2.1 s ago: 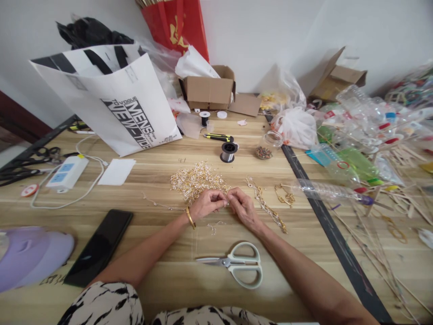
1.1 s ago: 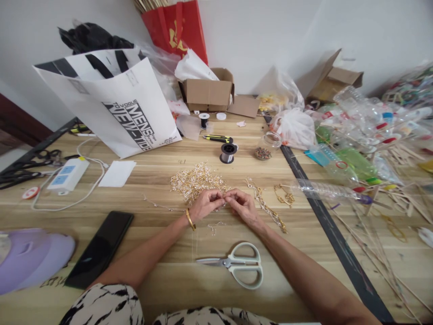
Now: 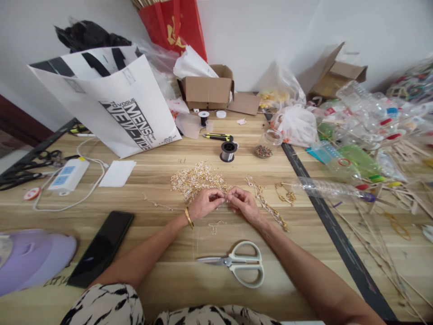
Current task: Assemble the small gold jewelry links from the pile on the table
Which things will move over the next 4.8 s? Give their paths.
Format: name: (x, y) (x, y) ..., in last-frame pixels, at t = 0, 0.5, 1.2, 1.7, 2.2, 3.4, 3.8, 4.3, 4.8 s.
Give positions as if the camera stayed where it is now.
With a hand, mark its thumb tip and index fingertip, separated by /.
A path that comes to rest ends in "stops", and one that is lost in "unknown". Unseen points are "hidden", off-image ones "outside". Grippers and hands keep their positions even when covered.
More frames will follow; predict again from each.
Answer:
left hand: (226, 201)/(225, 203) (217, 197)/(218, 198) (216, 224)/(216, 225) (216, 215)/(217, 219) (219, 210)/(222, 210) (224, 206)/(221, 205) (228, 206)/(225, 209) (227, 213)/(226, 209) (227, 211)/(226, 209)

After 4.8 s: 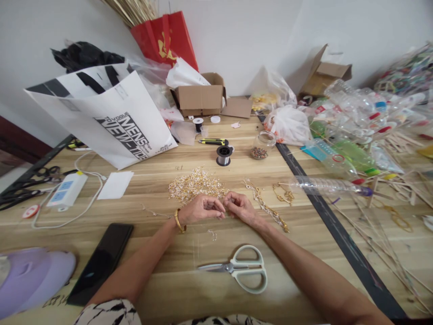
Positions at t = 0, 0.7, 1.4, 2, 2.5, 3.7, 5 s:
left hand: (225, 216)/(224, 214) (231, 221)/(229, 219) (222, 221)/(226, 224) (217, 221)/(219, 222) (217, 220)/(220, 222) (227, 216)/(225, 217) (222, 221)/(224, 225)

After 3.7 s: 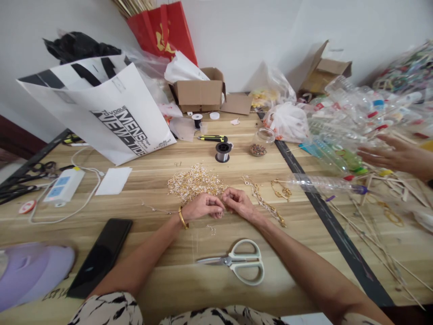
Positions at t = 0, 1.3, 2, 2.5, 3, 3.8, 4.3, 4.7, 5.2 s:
left hand: (226, 211)/(224, 212) (220, 217)/(222, 220) (223, 218)/(220, 222) (224, 216)/(223, 217) (220, 201)/(218, 201) (219, 197)/(217, 198) stops

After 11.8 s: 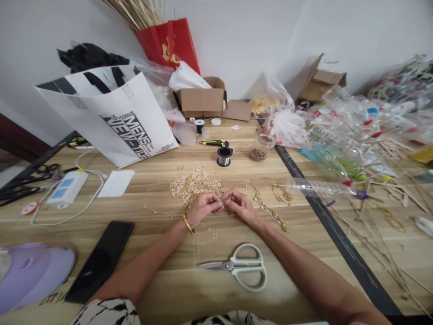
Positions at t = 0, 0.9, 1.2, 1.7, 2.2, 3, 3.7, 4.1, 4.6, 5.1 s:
left hand: (226, 204)/(222, 207) (222, 199)/(221, 202) (223, 200)/(221, 200) (223, 199)/(220, 198) (223, 201)/(220, 201) (224, 205)/(222, 205) (223, 199)/(220, 203) stops

